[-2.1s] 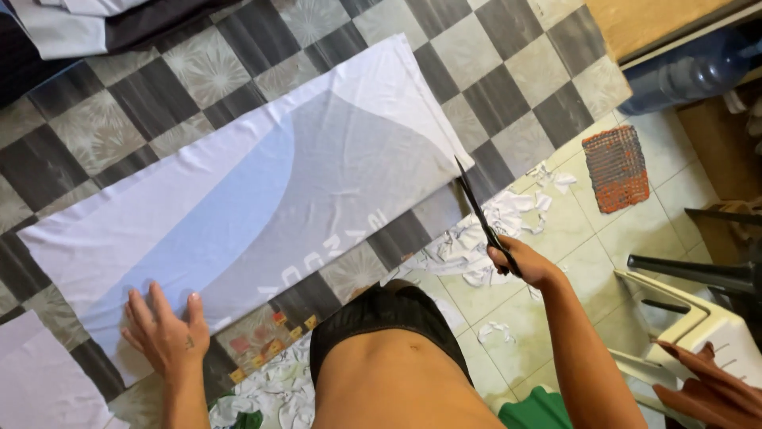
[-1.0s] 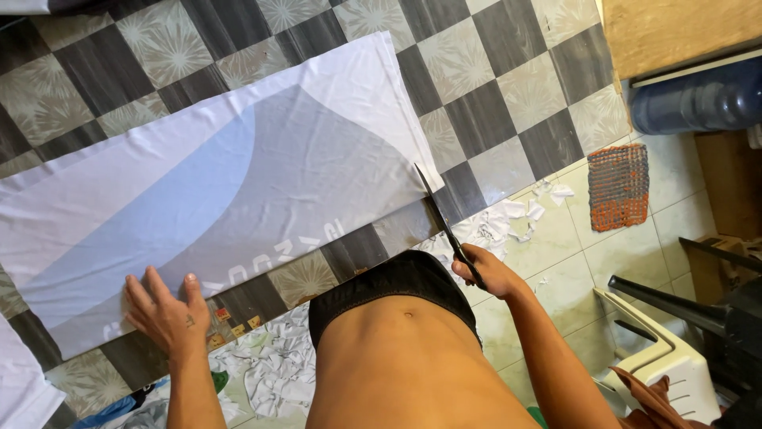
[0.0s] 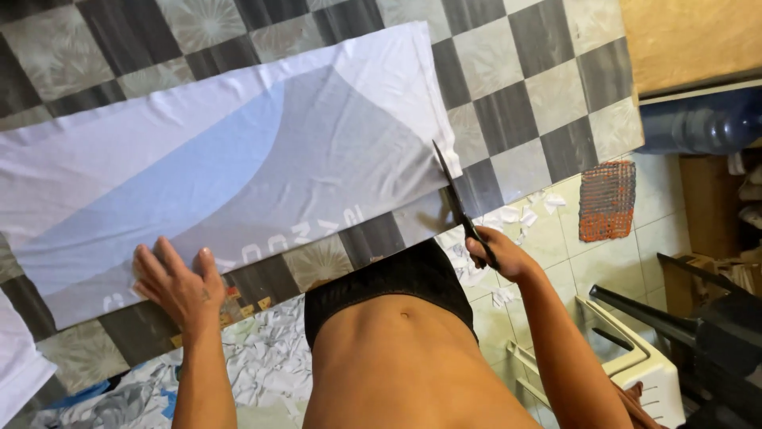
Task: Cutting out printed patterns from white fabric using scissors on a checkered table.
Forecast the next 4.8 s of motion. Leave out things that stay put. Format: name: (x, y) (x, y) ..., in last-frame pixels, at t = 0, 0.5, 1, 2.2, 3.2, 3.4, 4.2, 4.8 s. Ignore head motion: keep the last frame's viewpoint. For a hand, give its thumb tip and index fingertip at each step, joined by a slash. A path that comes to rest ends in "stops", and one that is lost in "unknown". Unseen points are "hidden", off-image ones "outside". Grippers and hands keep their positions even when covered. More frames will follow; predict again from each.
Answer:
large black scissors: (464, 217) (474, 223) (471, 214) (461, 182) (448, 156) (445, 152) (427, 142) (406, 139)
left hand: (203, 253)/(161, 242) (204, 252)/(162, 242) (207, 252)/(164, 243) (245, 257)/(199, 261) stops
right hand: (463, 244)/(472, 253) (472, 248)/(486, 256) (469, 237)/(486, 243) (463, 205)/(482, 208) (455, 183)/(478, 185) (452, 176)/(473, 175) (430, 167)/(455, 169) (405, 162)/(426, 171)

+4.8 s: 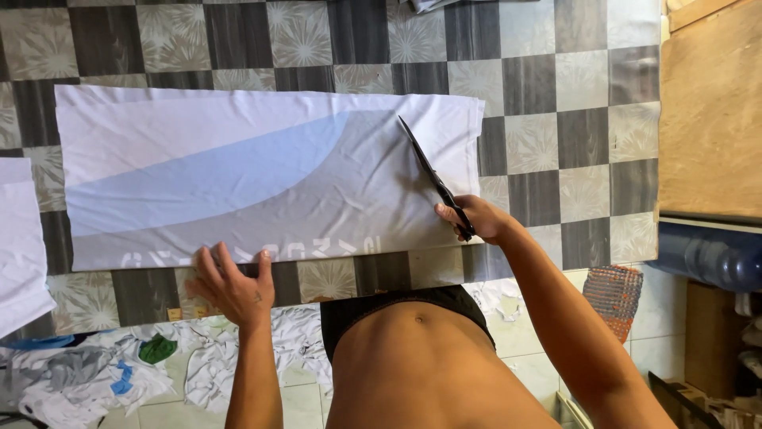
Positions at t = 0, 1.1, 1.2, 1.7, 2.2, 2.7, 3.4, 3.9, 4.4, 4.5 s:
large black scissors: (441, 187) (417, 169) (416, 164) (412, 153) (473, 142) (501, 135) (500, 132) (506, 137) (511, 150) (504, 146)
blue and grey printed fabric panel: (264, 179) (264, 179) (264, 179) (264, 179) (248, 179) (250, 187) (258, 182) (277, 183) (304, 201) (304, 201)
triangular white fabric offcut: hidden hidden hidden hidden (489, 117) (518, 109) stops
left hand: (267, 251)/(221, 244) (264, 249)/(220, 243) (264, 249)/(220, 243) (267, 250)/(221, 243) (421, 223)/(399, 192) (400, 156)/(393, 155) (387, 147)/(391, 148) (393, 169)/(378, 155) (466, 211)/(435, 187) (467, 210)/(435, 187)
right hand: (435, 207)/(450, 221) (408, 185)/(423, 202) (406, 183)/(421, 198) (403, 170)/(420, 188) (468, 175)/(495, 171) (496, 172)/(526, 161) (499, 170)/(526, 162) (511, 171)/(531, 169) (524, 164)/(540, 163) (519, 162)/(534, 158)

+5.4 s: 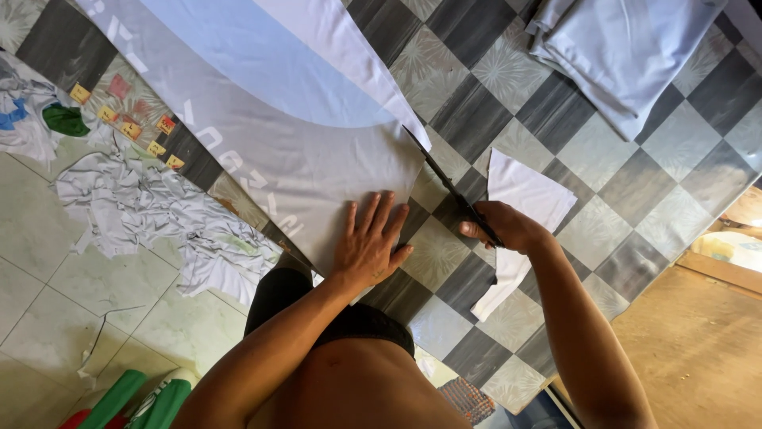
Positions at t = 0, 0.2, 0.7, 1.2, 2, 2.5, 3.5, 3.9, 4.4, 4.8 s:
large black scissors: (460, 197) (462, 193) (469, 190) (453, 185) (447, 162) (443, 150) (421, 128) (413, 122) (403, 114) (394, 108)
left hand: (413, 247)/(406, 206) (413, 246)/(407, 206) (412, 245)/(407, 204) (413, 246)/(408, 205) (412, 246)/(408, 205) (412, 245)/(407, 205) (409, 247)/(406, 207) (408, 250)/(404, 209) (408, 250)/(404, 210) (316, 161)/(285, 119)
right hand: (457, 228)/(472, 230) (461, 227)/(478, 228) (466, 224)/(484, 220) (452, 224)/(475, 220) (445, 197)/(466, 198) (448, 188)/(470, 186) (433, 168)/(456, 165) (422, 161)/(446, 158) (411, 148)/(436, 149) (402, 142)/(426, 142)

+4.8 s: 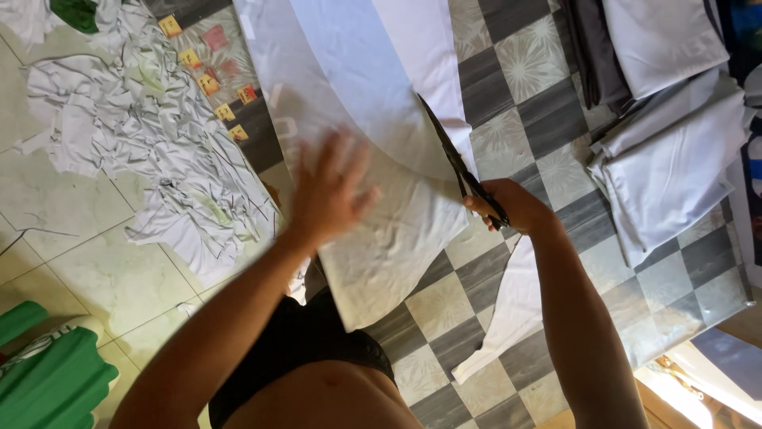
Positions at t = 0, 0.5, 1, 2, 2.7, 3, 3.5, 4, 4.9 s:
large black scissors: (462, 169) (460, 160) (452, 145) (430, 103) (418, 80) (416, 72) (405, 54) (399, 37) (386, 12)
left hand: (377, 190)/(371, 144) (296, 64)/(261, 29) (300, 81)/(264, 34) (300, 79)/(262, 31) stops
right hand: (460, 202)/(477, 209) (458, 195)/(470, 202) (445, 176)/(464, 186) (422, 134)/(444, 147) (410, 111)/(434, 128) (406, 104)/(431, 117) (396, 88)/(423, 102) (390, 68)/(416, 85) (376, 42)/(402, 61)

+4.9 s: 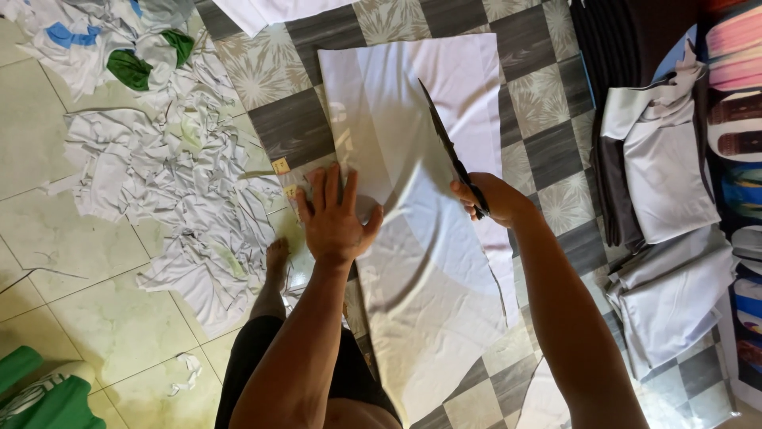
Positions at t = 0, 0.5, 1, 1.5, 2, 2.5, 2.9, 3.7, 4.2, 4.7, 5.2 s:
large black scissors: (455, 160) (448, 147) (442, 135) (435, 121) (431, 110) (432, 99) (513, 195) outside outside outside outside
blue and grey printed fabric panel: (407, 220) (407, 220) (407, 220) (407, 220) (407, 220) (407, 220) (407, 220) (402, 223) (419, 278) (407, 259) (418, 285)
long white fabric strip: hidden hidden hidden (461, 98) (461, 98) (461, 98) (503, 180) outside stops
left hand: (375, 208)/(353, 172) (375, 207)/(352, 171) (375, 208)/(352, 169) (375, 207)/(352, 169) (375, 207)/(351, 168) (376, 207)/(352, 168) (378, 208)/(356, 172) (361, 66)/(361, 59) (406, 293)/(423, 278) (377, 177)/(376, 172) (404, 362)/(417, 347)
right hand: (445, 184)/(463, 197) (437, 172)/(457, 183) (432, 158)/(453, 170) (426, 141)/(447, 158) (418, 127)/(441, 146) (417, 115)/(441, 136) (494, 210)/(506, 237) outside outside outside outside

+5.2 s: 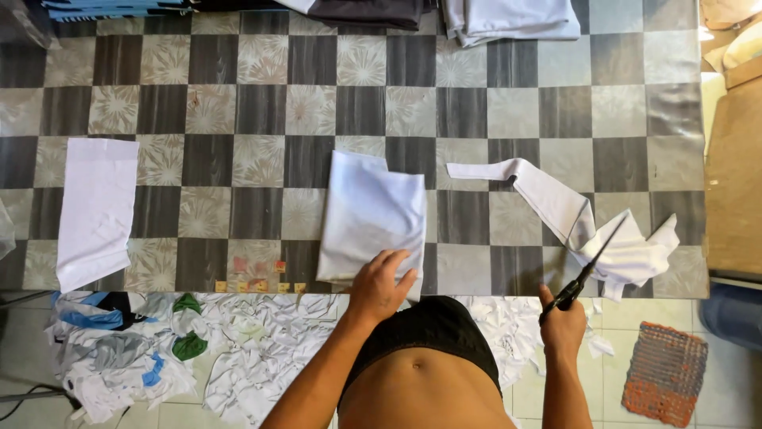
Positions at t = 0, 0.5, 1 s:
large black scissors: (581, 276) (557, 225) (557, 226)
left hand: (408, 269)/(404, 251) (336, 268)/(331, 267) (348, 250)/(341, 264)
right hand: (539, 285)/(546, 308) (539, 262)/(568, 250) (407, 258)/(411, 249)

